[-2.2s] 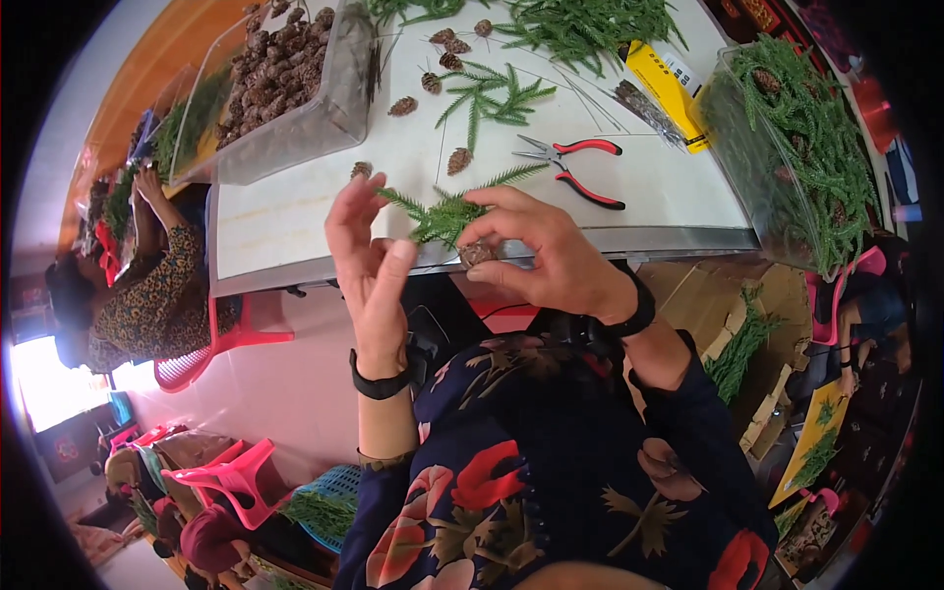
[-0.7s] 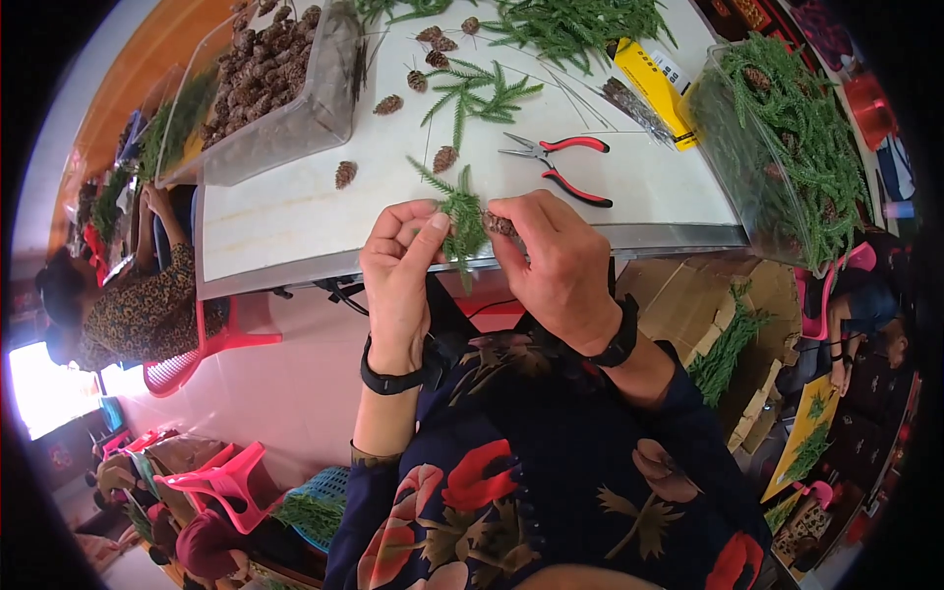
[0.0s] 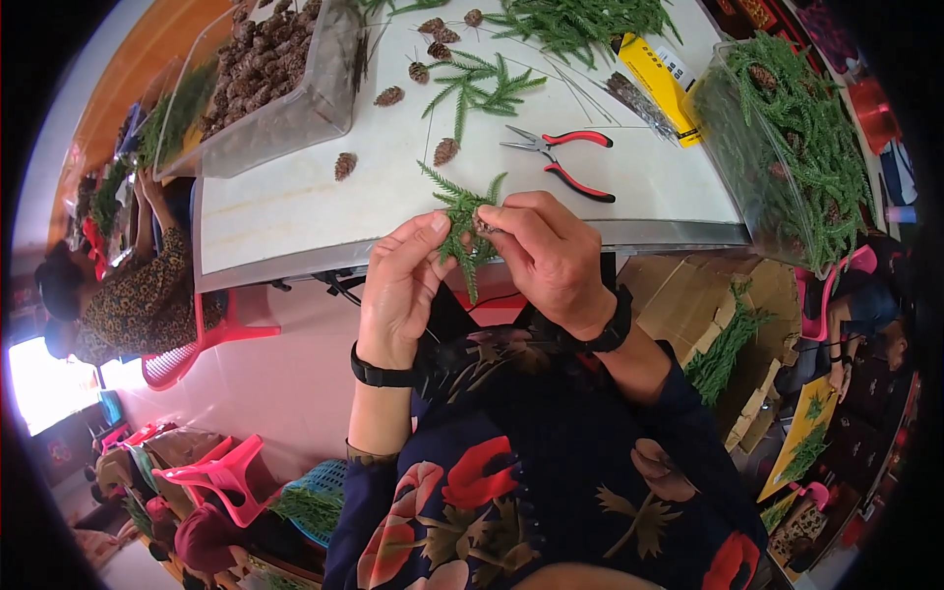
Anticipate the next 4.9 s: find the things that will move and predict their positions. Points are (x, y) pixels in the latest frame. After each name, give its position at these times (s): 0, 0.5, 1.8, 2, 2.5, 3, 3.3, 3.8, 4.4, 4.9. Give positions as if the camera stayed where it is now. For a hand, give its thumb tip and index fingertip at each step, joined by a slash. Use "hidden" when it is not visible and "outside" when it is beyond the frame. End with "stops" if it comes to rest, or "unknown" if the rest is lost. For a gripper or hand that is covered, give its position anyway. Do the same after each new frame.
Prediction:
green artificial pine sprig: (465, 224) (466, 220) (499, 246) (501, 256) (511, 274) (508, 285) (510, 287) (514, 290) (521, 299) (523, 298)
small brown pine cone: (484, 223) (484, 228) (495, 264) (502, 274) (509, 290) hidden hidden hidden hidden hidden
left hand: (437, 220)/(448, 214) (459, 237)/(464, 224) (483, 247)/(483, 237) (489, 253)/(492, 248) (504, 262)/(508, 263) (515, 272)/(512, 267) (530, 271)/(522, 263) (519, 266)/(516, 265) (527, 281)/(523, 275) (526, 277)/(527, 274)
right hand: (497, 229)/(491, 210) (502, 234)/(488, 216) (506, 235)/(499, 227) (515, 240)/(508, 234) (524, 250)/(518, 243) (535, 251)/(523, 244) (543, 258)/(539, 248) (540, 266)/(522, 249) (538, 271)/(536, 256) (550, 266)/(536, 247)

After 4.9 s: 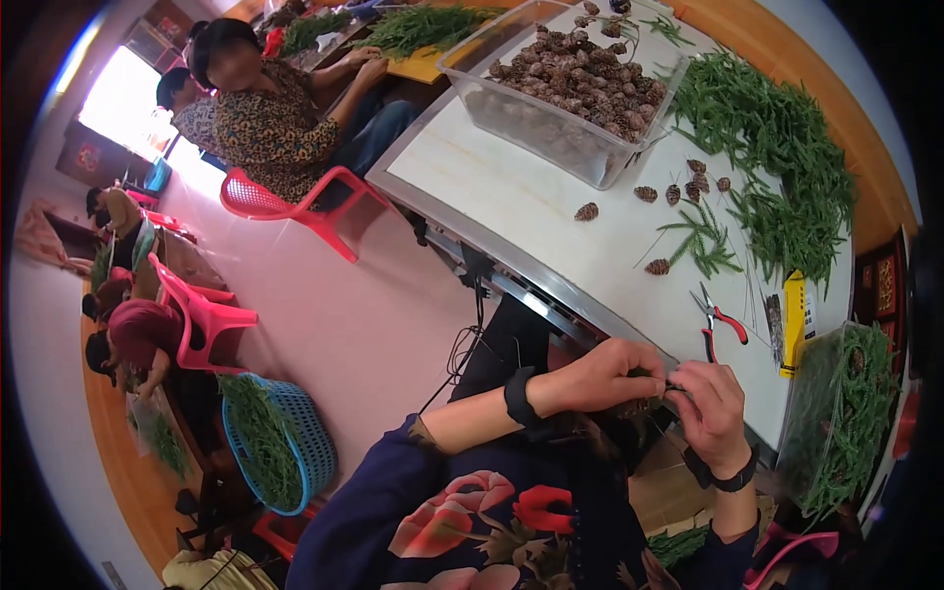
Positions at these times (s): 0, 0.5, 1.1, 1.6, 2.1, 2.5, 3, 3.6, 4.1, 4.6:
green artificial pine sprig: (643, 403) (635, 387) (624, 368) (619, 366) (614, 361) (612, 352) (623, 379) (617, 389) (614, 367) (603, 375)
small brown pine cone: hidden hidden hidden (599, 364) (594, 351) (591, 346) (601, 365) (597, 371) (593, 360) (583, 356)
red and black needle-nose pliers: (712, 320) (712, 320) (712, 320) (718, 312) (658, 358) (658, 349) (663, 354) (664, 362) (660, 352) (651, 347)
left hand: (656, 391)/(654, 389) (650, 401)/(650, 394) (632, 367)/(629, 367) (621, 334)/(621, 347) (618, 317)/(619, 335) (611, 312)/(615, 328) (628, 333)/(630, 349) (630, 344)/(627, 362) (616, 330)/(620, 342) (610, 332)/(618, 343)
right hand: (674, 394)/(681, 376) (668, 398)/(673, 393) (699, 356)/(720, 321) (713, 342)/(726, 317) (661, 379)/(666, 350) (658, 373)/(665, 342) (659, 372)/(662, 341) (661, 376)/(665, 358) (661, 370)/(666, 346) (654, 368)/(659, 342)

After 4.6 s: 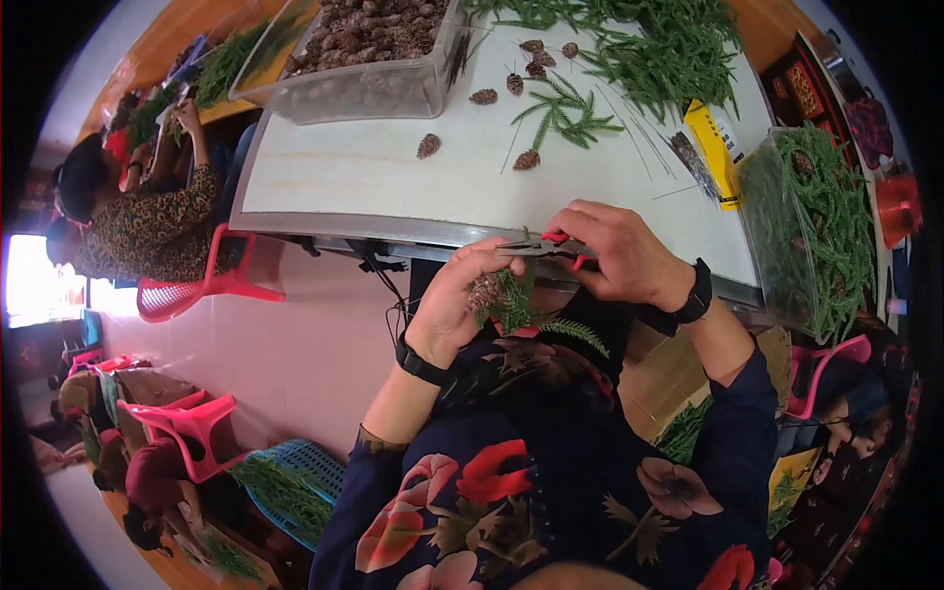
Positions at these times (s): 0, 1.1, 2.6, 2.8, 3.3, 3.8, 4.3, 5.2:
green artificial pine sprig: (515, 301) (519, 261) (531, 262) (526, 262) (516, 258) (525, 248) (528, 250) (531, 254)
red and black needle-nose pliers: (555, 248) (578, 248) (585, 241) (579, 241) (577, 236) (583, 231) (589, 236) (589, 241)
left hand: (500, 254)/(515, 261) (533, 248)/(529, 241) (535, 237)/(542, 237) (530, 236)/(533, 235) (526, 241)/(520, 227) (537, 247)/(539, 232) (547, 256)/(541, 237) (547, 258)/(539, 240)
right hand: (572, 267)/(562, 239) (579, 273)/(592, 255) (579, 260)/(596, 245) (574, 260)/(590, 245) (574, 257)/(591, 244) (583, 249)/(601, 240) (586, 258)/(605, 247) (585, 263)/(603, 250)

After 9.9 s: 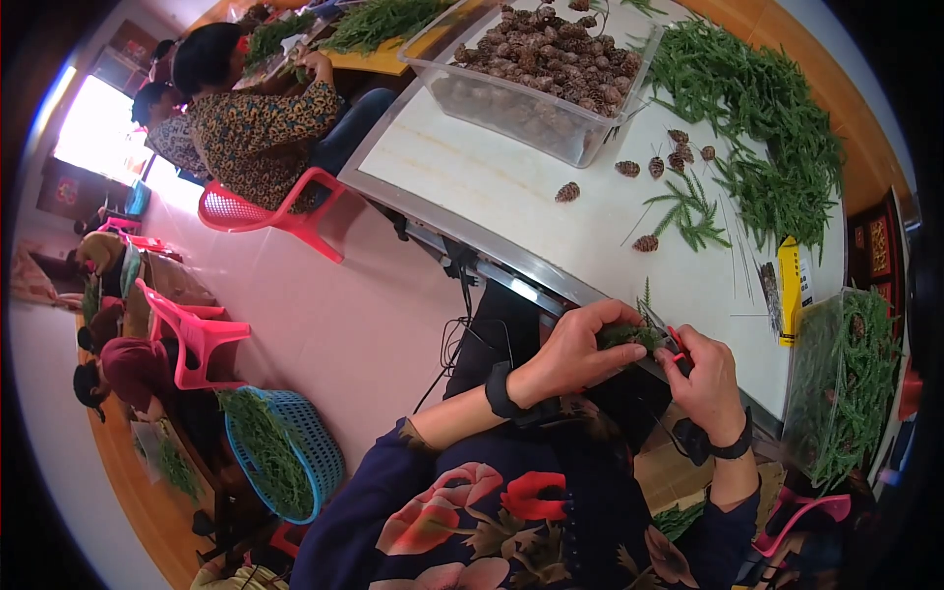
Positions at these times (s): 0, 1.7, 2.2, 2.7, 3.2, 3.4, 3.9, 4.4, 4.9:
green artificial pine sprig: hidden (627, 339) (628, 339) (627, 339) (630, 334) (614, 324) (609, 323) (608, 323) (604, 330)
red and black needle-nose pliers: (671, 339) (668, 342) (669, 342) (669, 340) (670, 338) (658, 318) (649, 327) (647, 329) (647, 336)

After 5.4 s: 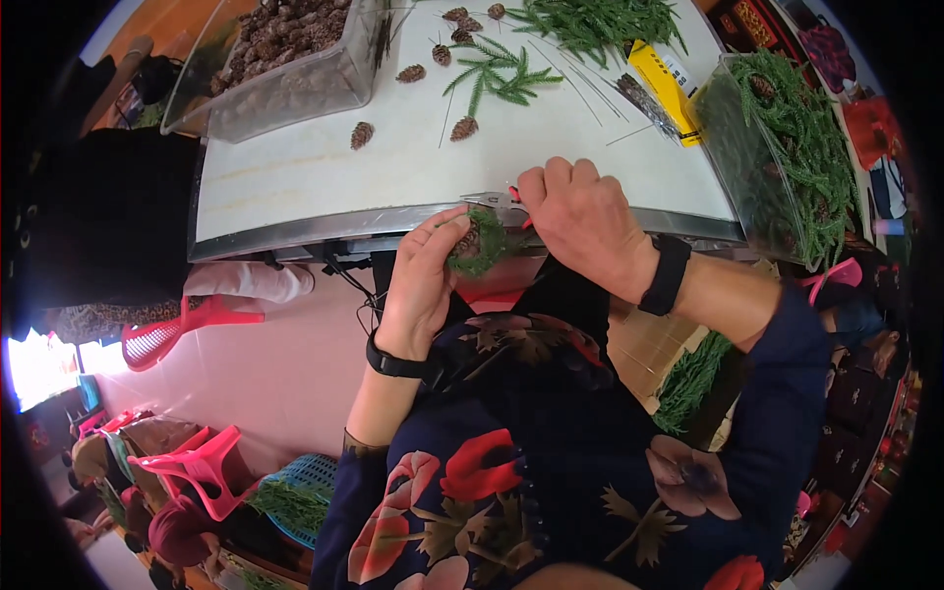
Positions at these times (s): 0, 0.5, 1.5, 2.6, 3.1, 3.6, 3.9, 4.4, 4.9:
green artificial pine sprig: (481, 243) (470, 232) (481, 251) (486, 253) (491, 256) (491, 269) (490, 276) stops
small brown pine cone: (466, 240) (468, 247) (472, 261) (474, 254) (479, 259) (476, 261) (476, 267) stops
red and black needle-nose pliers: (515, 204) (526, 205) (527, 228) (528, 225) (535, 228) (539, 231) (544, 241) (545, 248) (539, 250)
left hand: (463, 222)/(474, 204) (459, 220)/(466, 201) (465, 237)/(475, 220) (474, 237)/(469, 193) (486, 241)/(458, 187) (483, 239)/(469, 183) (478, 251)/(476, 188) (480, 247)/(487, 194) (481, 251)/(494, 198)
right hand: (541, 198)/(548, 185) (536, 232)/(553, 214) (529, 252)/(538, 232) (531, 252)/(529, 230) (542, 251)/(554, 227) (549, 259)/(545, 229) (557, 279)/(545, 250) (550, 284)/(539, 262) (538, 287)/(527, 262)

